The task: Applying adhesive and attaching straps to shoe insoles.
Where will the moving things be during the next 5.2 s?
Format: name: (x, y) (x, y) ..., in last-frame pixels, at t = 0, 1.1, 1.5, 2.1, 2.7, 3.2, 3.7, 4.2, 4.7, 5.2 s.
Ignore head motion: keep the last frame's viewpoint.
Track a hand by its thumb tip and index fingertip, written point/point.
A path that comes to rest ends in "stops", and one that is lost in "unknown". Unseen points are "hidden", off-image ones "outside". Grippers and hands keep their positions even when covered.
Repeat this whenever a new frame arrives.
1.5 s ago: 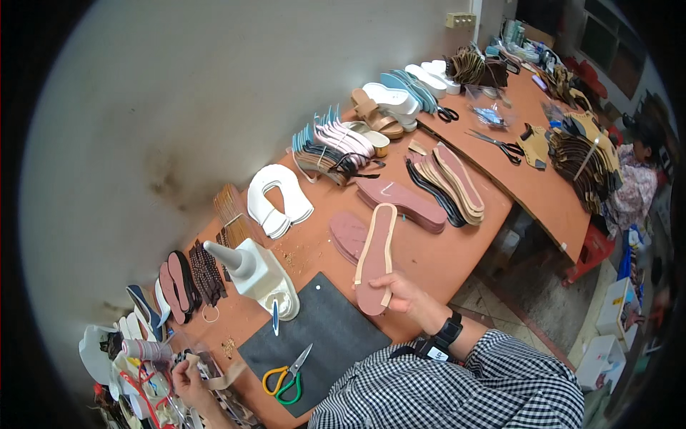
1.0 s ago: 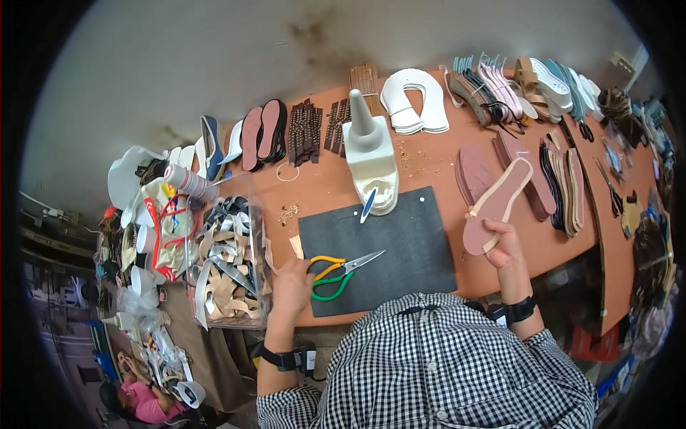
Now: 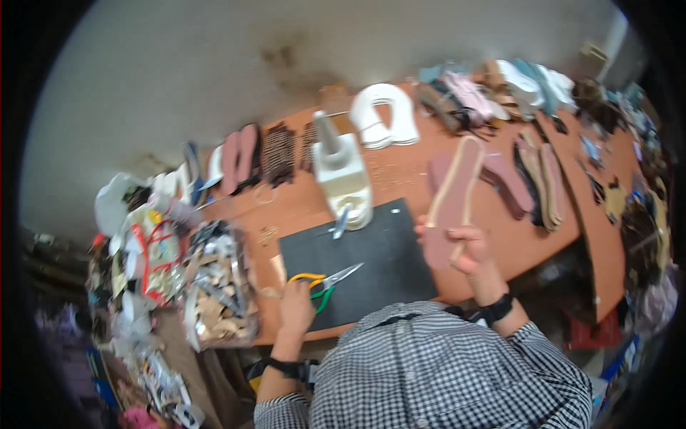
pink insole with tan edge binding: (454, 201) (464, 213) (465, 216) (422, 189) (403, 185) (404, 189) (402, 182) (405, 182) (403, 180) (405, 172)
tan binding strip: (277, 285) (277, 285) (234, 279) (169, 296) (262, 290) (262, 350) (266, 271) (279, 267) (272, 316) (283, 306)
left hand: (307, 297)/(307, 285) (315, 292)/(316, 281) (280, 264)/(275, 266) (264, 249)/(261, 249) (343, 229)/(343, 232) (344, 236)/(346, 238) (344, 231)/(346, 223) (347, 234)/(348, 224) (350, 225)/(346, 224) (354, 227)/(352, 226)
right hand: (452, 231)/(429, 212) (459, 224)/(453, 214) (459, 230)/(448, 219) (416, 217)/(403, 201) (390, 218)/(369, 199) (391, 220)/(375, 199) (387, 210)/(372, 190) (387, 213)/(377, 190) (380, 223)/(375, 196) (379, 225)/(373, 197)

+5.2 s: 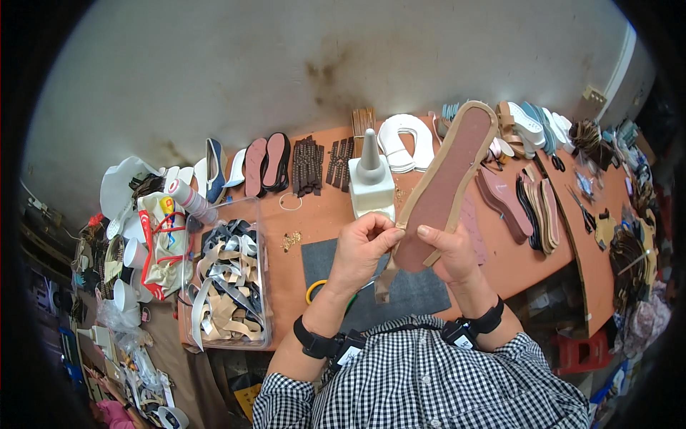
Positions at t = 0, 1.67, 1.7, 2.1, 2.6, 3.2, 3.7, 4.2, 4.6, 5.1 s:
pink insole with tan edge binding: (446, 187) (448, 195) (447, 195) (451, 194) (455, 199) (466, 204) (483, 187) (503, 209) (509, 212) (515, 217)
scissors with yellow and green handles: (317, 291) (317, 291) (317, 291) (317, 291) (317, 291) (317, 291) (350, 289) (355, 294) (408, 271) (427, 259)
tan binding strip: (387, 273) (404, 223) (404, 223) (390, 257) (380, 267) (376, 270) (398, 235) (411, 231) (421, 227) (405, 240)
left hand: (400, 231)/(396, 230) (405, 220)/(400, 231) (405, 219)/(399, 230) (396, 224)/(399, 230) (396, 220)/(397, 226) (387, 238)/(387, 238) (330, 308)/(329, 302) (343, 329)/(333, 315) (390, 321)/(402, 301) (414, 309)/(431, 292)
right hand: (424, 228)/(416, 207) (426, 225)/(422, 207) (425, 225)/(422, 207) (434, 216)/(430, 200) (422, 225)/(421, 207) (442, 225)/(435, 211) (456, 202)/(452, 194) (481, 219)/(469, 208) (483, 221)/(469, 207) (483, 227)/(472, 209)

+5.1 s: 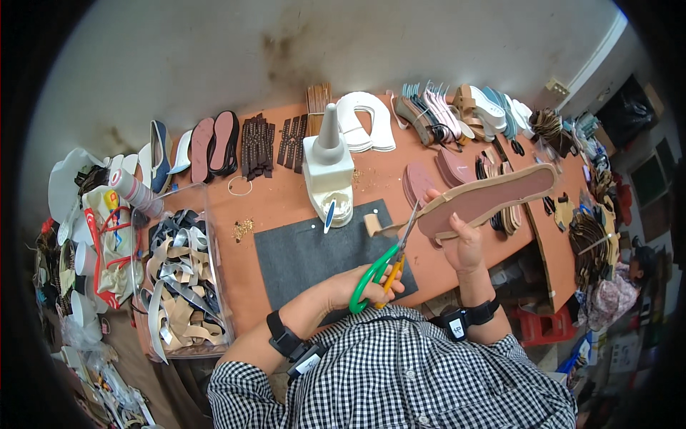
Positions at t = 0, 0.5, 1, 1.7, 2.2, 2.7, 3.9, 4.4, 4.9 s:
pink insole with tan edge binding: (488, 199) (491, 212) (497, 217) (489, 205) (459, 196) (455, 187) (456, 187) (447, 187) (458, 183)
scissors with yellow and green handles: (402, 246) (404, 238) (412, 240) (350, 264) (289, 294) stops
tan binding strip: (374, 225) (378, 221) (387, 227) (417, 252) stops
left hand: (386, 298)/(400, 278) (395, 295)/(404, 276) (402, 297)/(403, 282) (333, 292)/(322, 273) (365, 258)/(361, 246) (404, 231)/(398, 227) (396, 217)/(391, 216) (399, 230)/(404, 225) (395, 203)/(394, 216)
right hand: (455, 210)/(441, 191) (450, 219)/(435, 192) (458, 223)/(440, 196) (477, 210)/(464, 196) (447, 210)/(434, 197) (436, 214)/(425, 198) (431, 210)/(424, 195) (428, 211)/(417, 198) (438, 208)/(429, 191)

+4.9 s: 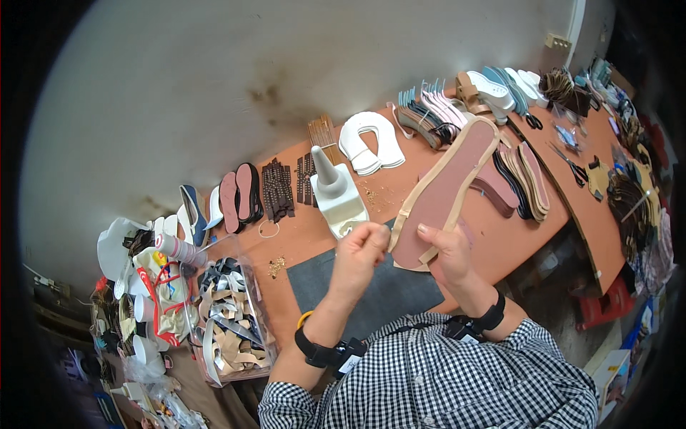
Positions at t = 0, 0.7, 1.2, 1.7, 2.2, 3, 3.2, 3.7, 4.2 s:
pink insole with tan edge binding: (443, 193) (439, 195) (435, 198) (439, 196) (418, 203) (389, 223) (392, 228) (405, 239) (390, 249)
left hand: (383, 227)/(388, 239) (404, 236)/(395, 250) (398, 228)/(388, 247) (395, 236)/(388, 251) (392, 230)/(388, 241) (375, 231)/(378, 240) (380, 236)/(382, 244) (394, 241)/(387, 251) (376, 258)/(373, 266)
right hand: (425, 224)/(416, 208) (418, 231)/(410, 216) (418, 231)/(408, 214) (420, 229)/(411, 213) (404, 248)/(394, 231) (409, 218)/(404, 213) (409, 222)/(404, 222) (415, 230)/(410, 224) (390, 256)/(389, 256)

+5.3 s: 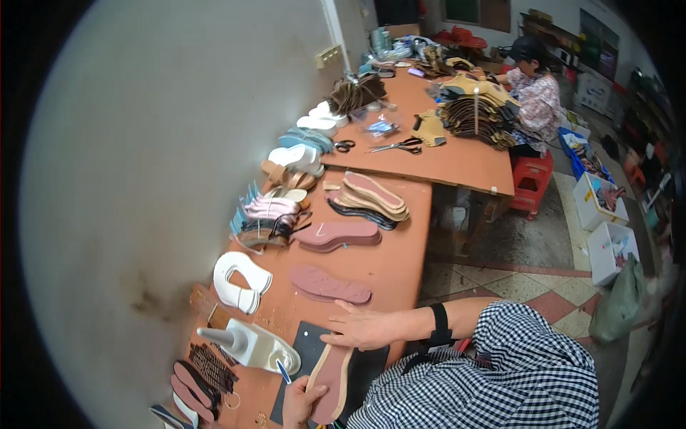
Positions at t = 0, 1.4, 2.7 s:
pink insole with tan edge binding: (330, 378) (372, 190) hidden
left hand: (325, 387)/(325, 382) outside outside
right hand: (357, 350)/(329, 338) (383, 198)/(398, 189) (407, 343)/(406, 343)

